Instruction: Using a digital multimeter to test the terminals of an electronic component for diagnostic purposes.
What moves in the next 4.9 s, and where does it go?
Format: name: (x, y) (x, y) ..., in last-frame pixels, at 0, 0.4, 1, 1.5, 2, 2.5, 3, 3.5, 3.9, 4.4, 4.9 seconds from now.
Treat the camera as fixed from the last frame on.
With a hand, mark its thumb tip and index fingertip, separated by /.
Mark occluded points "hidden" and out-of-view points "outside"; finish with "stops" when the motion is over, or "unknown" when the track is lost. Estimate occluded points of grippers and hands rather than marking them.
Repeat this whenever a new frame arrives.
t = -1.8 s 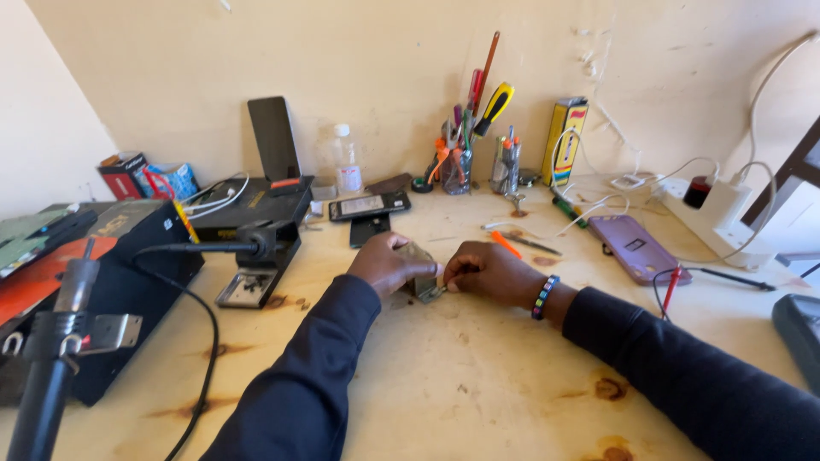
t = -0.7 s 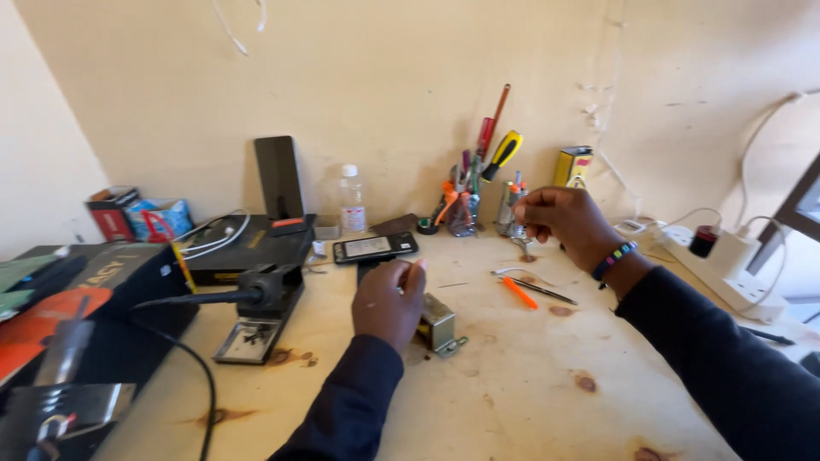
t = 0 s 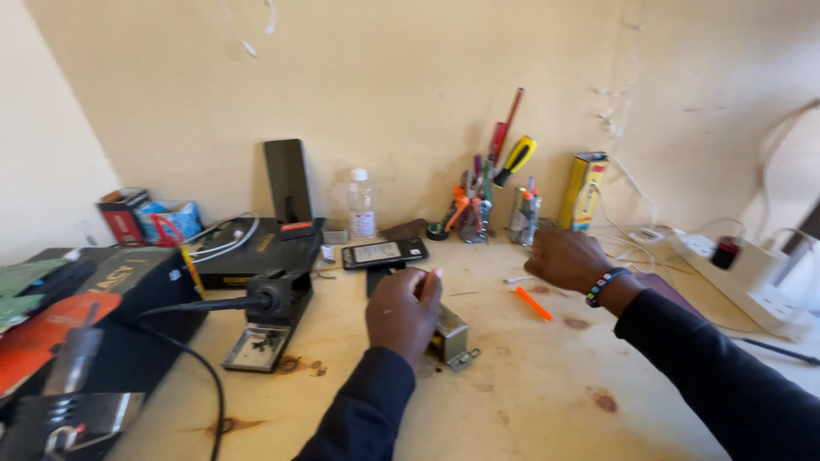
small clear plastic container: (336, 233) (336, 233) hidden hidden (351, 202) (415, 255) (429, 265) (439, 270) (443, 273) stops
black metal tweezers: (432, 248) (372, 225) (321, 235) (320, 231) (352, 210) (421, 268) (476, 254) (462, 273) (461, 274) (459, 278) (455, 282)
left hand: (437, 275)/(430, 291) (436, 276)/(429, 292) (425, 290)/(424, 296) (429, 288)/(427, 309) (386, 267)/(392, 275) (385, 243)/(404, 257) (414, 246)/(422, 237) (415, 254)/(432, 242) (416, 258)/(436, 244) stops
right hand: (523, 263)/(537, 257) (376, 230)/(378, 226) (344, 233)/(345, 234) (343, 231)/(335, 217) (351, 228)/(345, 189) (412, 289)/(401, 236) (487, 258)/(478, 256) (475, 284)/(468, 282) (480, 284)/(474, 291) (478, 293)/(472, 297) (476, 300)/(471, 301)

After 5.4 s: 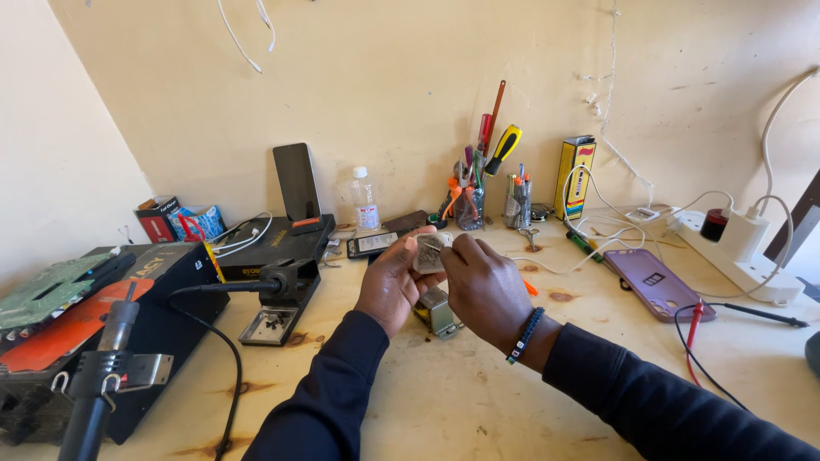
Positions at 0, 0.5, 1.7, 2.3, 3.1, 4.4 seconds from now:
small clear plastic container: (430, 252) (430, 253) (428, 258) (430, 259) (422, 250) (487, 260)
black metal tweezers: (436, 250) (432, 253) (430, 255) (432, 250) (440, 236) (496, 242)
left hand: (412, 238)/(431, 229) (411, 239)/(430, 229) (408, 242)/(431, 233) (411, 245)/(434, 236) (398, 234)/(422, 238) (387, 240)/(406, 247)
right hand: (451, 263)/(447, 264) (449, 268)/(446, 267) (444, 276)/(444, 275) (447, 276)/(447, 270) (454, 249)/(444, 234) (484, 270)/(496, 245)

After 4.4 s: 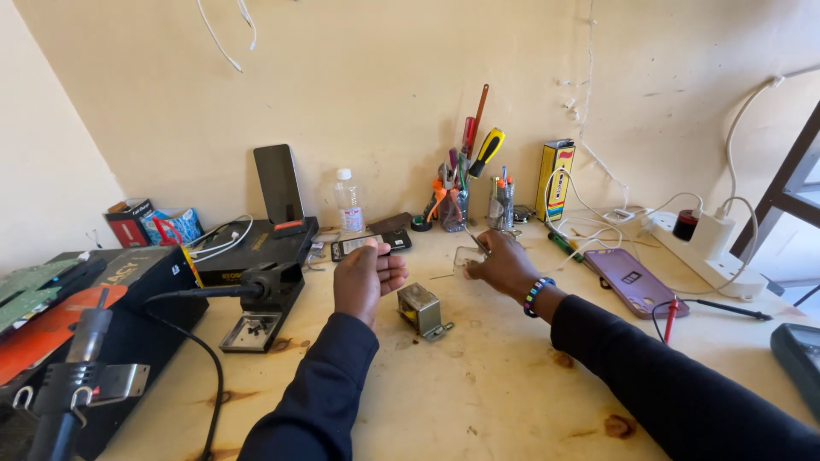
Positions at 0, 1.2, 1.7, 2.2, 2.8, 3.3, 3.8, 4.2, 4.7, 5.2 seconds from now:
black metal tweezers: (478, 243) (463, 319) stops
left hand: (370, 242)/(389, 249) (393, 253)/(399, 251) (392, 253)/(399, 251) (393, 254)/(399, 252) (394, 255)/(400, 254) (395, 255)/(401, 255) stops
right hand: (466, 271)/(478, 246) (484, 314)/(477, 318) (479, 307)/(471, 316) (478, 310)/(473, 314) (482, 307)/(471, 315) (480, 308)/(470, 316) (480, 312)/(474, 317) stops

